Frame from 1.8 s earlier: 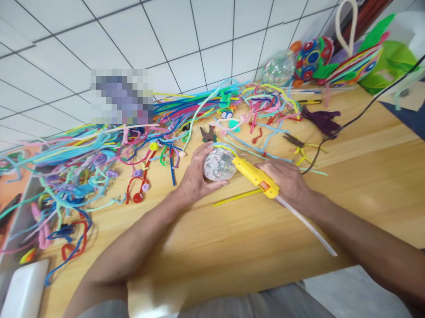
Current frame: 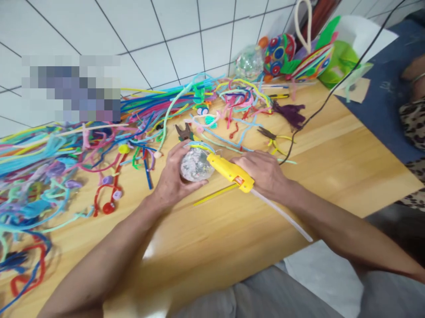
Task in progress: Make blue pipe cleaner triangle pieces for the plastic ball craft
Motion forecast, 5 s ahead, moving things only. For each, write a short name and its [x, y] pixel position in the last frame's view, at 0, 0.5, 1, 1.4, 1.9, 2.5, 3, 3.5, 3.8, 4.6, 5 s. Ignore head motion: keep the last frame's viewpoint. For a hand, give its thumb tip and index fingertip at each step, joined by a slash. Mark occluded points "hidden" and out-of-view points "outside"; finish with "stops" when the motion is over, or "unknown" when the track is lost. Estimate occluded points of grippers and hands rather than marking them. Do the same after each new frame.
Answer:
yellow hot glue gun: [232, 173] [231, 177] [234, 173] [238, 174] [238, 172] [239, 171] [238, 170] [236, 170] [235, 170] [243, 172] [242, 170]
right hand: [232, 175]/[229, 168] [233, 178]/[228, 169] [234, 172]/[232, 168] [237, 174]/[234, 168] [236, 172]/[234, 168] [236, 173]/[234, 168] [236, 173]/[233, 169] [234, 172]/[231, 168] [234, 171]/[230, 169] [241, 173]/[232, 167] [239, 171]/[235, 167]

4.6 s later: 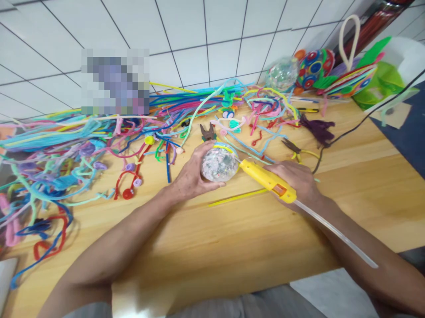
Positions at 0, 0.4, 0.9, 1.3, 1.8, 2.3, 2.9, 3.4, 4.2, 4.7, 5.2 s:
yellow hot glue gun: [269, 181] [266, 179] [263, 179] [269, 181] [262, 177] [266, 180] [259, 179] [261, 185] [258, 183] [263, 179] [269, 183]

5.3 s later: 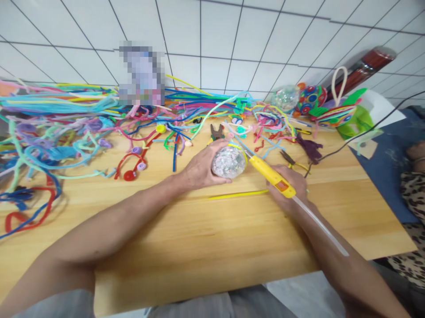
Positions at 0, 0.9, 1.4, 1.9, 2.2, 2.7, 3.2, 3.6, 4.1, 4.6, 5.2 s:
clear plastic ball with yellow and blue pipe cleaner trim: [229, 162] [227, 162] [223, 160] [222, 155] [226, 160] [226, 162] [227, 162] [229, 166] stops
yellow hot glue gun: [273, 177] [267, 175] [271, 184] [279, 176] [296, 158] [357, 152] [352, 156] [348, 160] stops
left hand: [230, 184]/[232, 143] [226, 166]/[232, 142] [223, 164]/[227, 141] [223, 160]/[227, 135] [228, 169]/[228, 142] [230, 182]/[228, 145] [230, 182]/[229, 145] [233, 188]/[232, 148] [234, 190]/[234, 150] stops
right hand: [266, 179]/[262, 171] [263, 177]/[258, 172] [262, 182]/[257, 176] [267, 177]/[264, 172] [285, 167]/[282, 164] [341, 153]/[340, 158] unknown

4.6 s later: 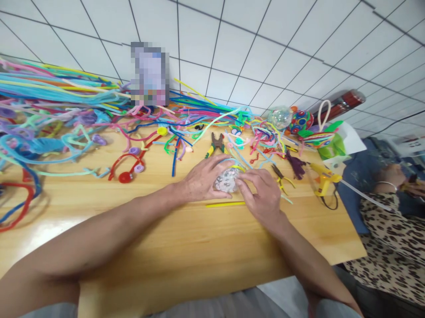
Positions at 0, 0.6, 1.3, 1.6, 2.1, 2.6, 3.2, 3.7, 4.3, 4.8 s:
right hand: [239, 179]/[238, 178] [241, 177]/[242, 174] [261, 170]/[259, 173] [254, 176]/[251, 172] [256, 176]/[253, 179] [250, 174]/[251, 175] [251, 177]/[250, 179] [271, 164]/[263, 172] [301, 156]/[305, 159] [295, 168]/[293, 167]

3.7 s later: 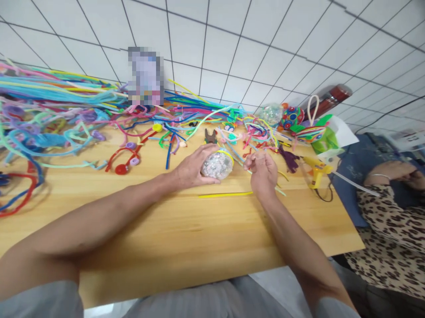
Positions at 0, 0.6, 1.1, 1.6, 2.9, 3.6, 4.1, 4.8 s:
right hand: [257, 151]/[252, 161] [288, 145]/[292, 147] [287, 160]/[286, 159] unknown

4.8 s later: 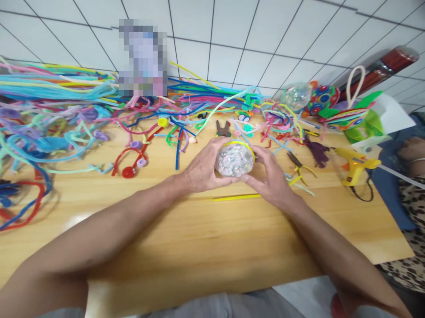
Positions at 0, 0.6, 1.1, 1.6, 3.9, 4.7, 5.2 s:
clear plastic ball with yellow and blue pipe cleaner trim: [234, 159] [231, 158] [231, 156] [231, 154] [231, 154] [235, 150] [232, 147]
left hand: [237, 184]/[235, 141] [282, 291]/[231, 282] unknown
right hand: [238, 179]/[246, 148] [255, 164]/[256, 147] unknown

